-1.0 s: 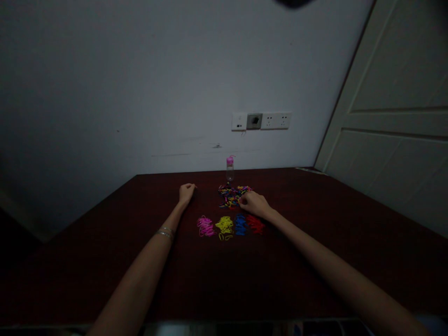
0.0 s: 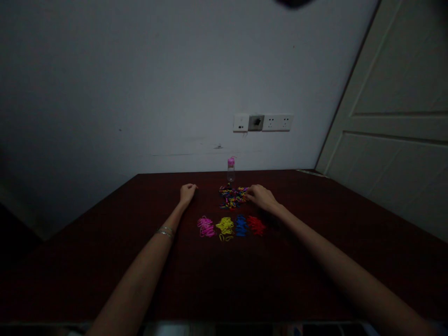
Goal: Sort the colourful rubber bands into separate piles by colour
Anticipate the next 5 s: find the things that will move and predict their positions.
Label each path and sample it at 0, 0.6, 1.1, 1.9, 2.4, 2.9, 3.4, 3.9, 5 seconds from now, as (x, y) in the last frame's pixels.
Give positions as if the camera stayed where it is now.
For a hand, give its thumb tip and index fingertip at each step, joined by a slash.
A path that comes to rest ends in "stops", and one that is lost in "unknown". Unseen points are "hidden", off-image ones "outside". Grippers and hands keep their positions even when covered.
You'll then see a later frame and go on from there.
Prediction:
yellow rubber band: (246, 193) (242, 196) (228, 218) hidden hidden hidden hidden hidden hidden
blue rubber band: hidden hidden hidden hidden (222, 206) (221, 206) (238, 217) hidden hidden
left hand: (195, 186)/(198, 189) (195, 187)/(198, 189) (196, 187)/(198, 189) (216, 205)/(219, 203) (219, 209)/(221, 207) (218, 207)/(221, 208) (235, 217)/(238, 218) (223, 194)/(222, 198) (195, 182)/(198, 187)
right hand: (247, 195)/(247, 196) (243, 198)/(243, 200) (230, 218)/(229, 218) (276, 199)/(273, 197) stops

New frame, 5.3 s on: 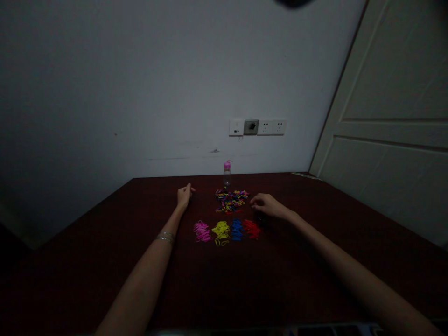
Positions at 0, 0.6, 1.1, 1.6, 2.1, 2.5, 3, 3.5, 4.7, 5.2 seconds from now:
red rubber band: (238, 213) (240, 210) (243, 209) (248, 213) hidden hidden hidden hidden hidden hidden
left hand: (190, 184)/(194, 191) (190, 184)/(195, 191) (188, 183)/(195, 192) (189, 184)/(196, 193) (195, 187)/(197, 193) (202, 195)/(203, 195) (214, 212)/(215, 210) (213, 209)/(215, 211) stops
right hand: (254, 206)/(251, 205) (244, 208)/(236, 208) (248, 210)/(240, 207) (253, 213)/(245, 210) (263, 203)/(262, 197) stops

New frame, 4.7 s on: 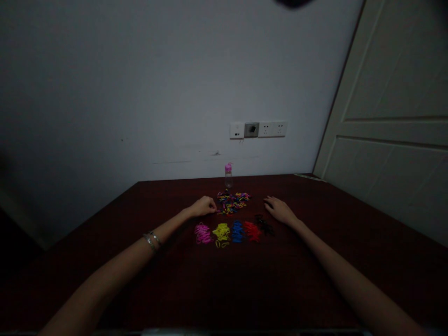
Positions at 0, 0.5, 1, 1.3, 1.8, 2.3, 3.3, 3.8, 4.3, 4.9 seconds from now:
pink rubber band: (216, 211) (216, 210) (216, 207) (217, 200) (217, 200) (199, 223) hidden hidden hidden hidden
left hand: (214, 210)/(216, 213) (213, 210)/(215, 212) (214, 207)/(216, 209) (215, 200)/(217, 202) (216, 201)/(218, 202) (194, 222)/(198, 225) (192, 190)/(195, 194) stops
right hand: (265, 205)/(264, 200) (265, 205)/(264, 200) (266, 205)/(265, 200) (265, 205)/(264, 200) (266, 205)/(264, 200) (266, 205)/(264, 200) (266, 205)/(264, 200) (263, 205)/(260, 199) (246, 205)/(245, 200) (250, 203)/(248, 199)

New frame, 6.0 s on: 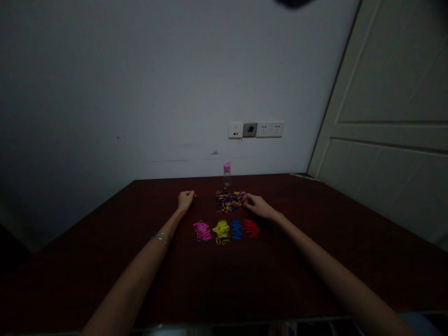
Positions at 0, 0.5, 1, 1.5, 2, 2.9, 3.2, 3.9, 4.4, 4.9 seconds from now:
left hand: (193, 193)/(196, 197) (208, 205)/(209, 204) (216, 214)/(216, 212) (215, 212)/(217, 212) (213, 212)/(216, 213) (216, 215)/(218, 216) (201, 197)/(201, 200) (187, 193)/(190, 196) stops
right hand: (246, 205)/(243, 204) (265, 204)/(261, 200) (265, 204)/(260, 200) (265, 204)/(260, 200) (265, 204)/(260, 200) (265, 204)/(261, 201) (265, 204)/(260, 201) (265, 204)/(260, 201) (251, 200)/(245, 197) (223, 203)/(216, 201)

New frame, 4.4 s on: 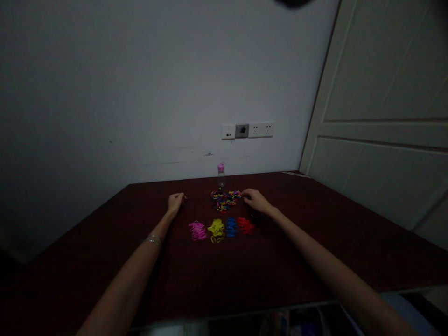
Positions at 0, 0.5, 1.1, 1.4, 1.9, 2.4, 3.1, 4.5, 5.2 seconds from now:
black rubber band: hidden hidden (213, 200) (212, 195) (249, 204) hidden hidden hidden hidden
red rubber band: hidden hidden hidden hidden hidden hidden hidden (225, 207) (218, 196)
left hand: (183, 195)/(186, 199) (183, 196)/(186, 199) (183, 196)/(186, 199) (183, 196)/(186, 199) (184, 196)/(186, 199) (184, 196)/(187, 200) (206, 205)/(207, 206) (221, 210)/(223, 212) (219, 196)/(218, 197)
right hand: (245, 199)/(240, 196) (218, 203)/(211, 202) (217, 202)/(211, 202) (221, 195)/(215, 194) (253, 204)/(247, 202) (260, 203)/(257, 199) (263, 205)/(260, 201) stops

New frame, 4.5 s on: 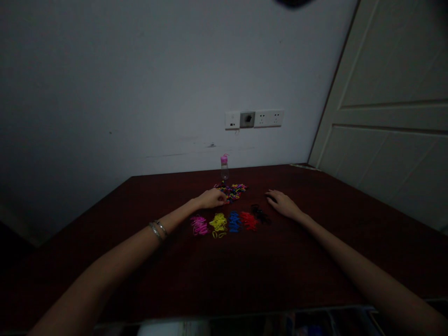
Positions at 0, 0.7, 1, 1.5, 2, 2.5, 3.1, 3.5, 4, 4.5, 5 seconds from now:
red rubber band: (228, 201) (221, 189) (221, 184) (224, 182) (249, 213) hidden hidden hidden hidden hidden hidden
left hand: (223, 204)/(226, 205) (221, 189)/(221, 190) (221, 182)/(220, 184) (224, 181)/(224, 182) (248, 212)/(249, 212) (231, 192)/(230, 194) (196, 183)/(198, 189) stops
right hand: (268, 199)/(265, 195) (268, 199)/(265, 194) (268, 199)/(265, 194) (268, 199)/(265, 194) (268, 199)/(265, 194) (268, 199)/(265, 195) (268, 199)/(265, 194) (251, 198)/(247, 195) (239, 198)/(238, 196) (240, 197)/(240, 197) (242, 194)/(242, 196)

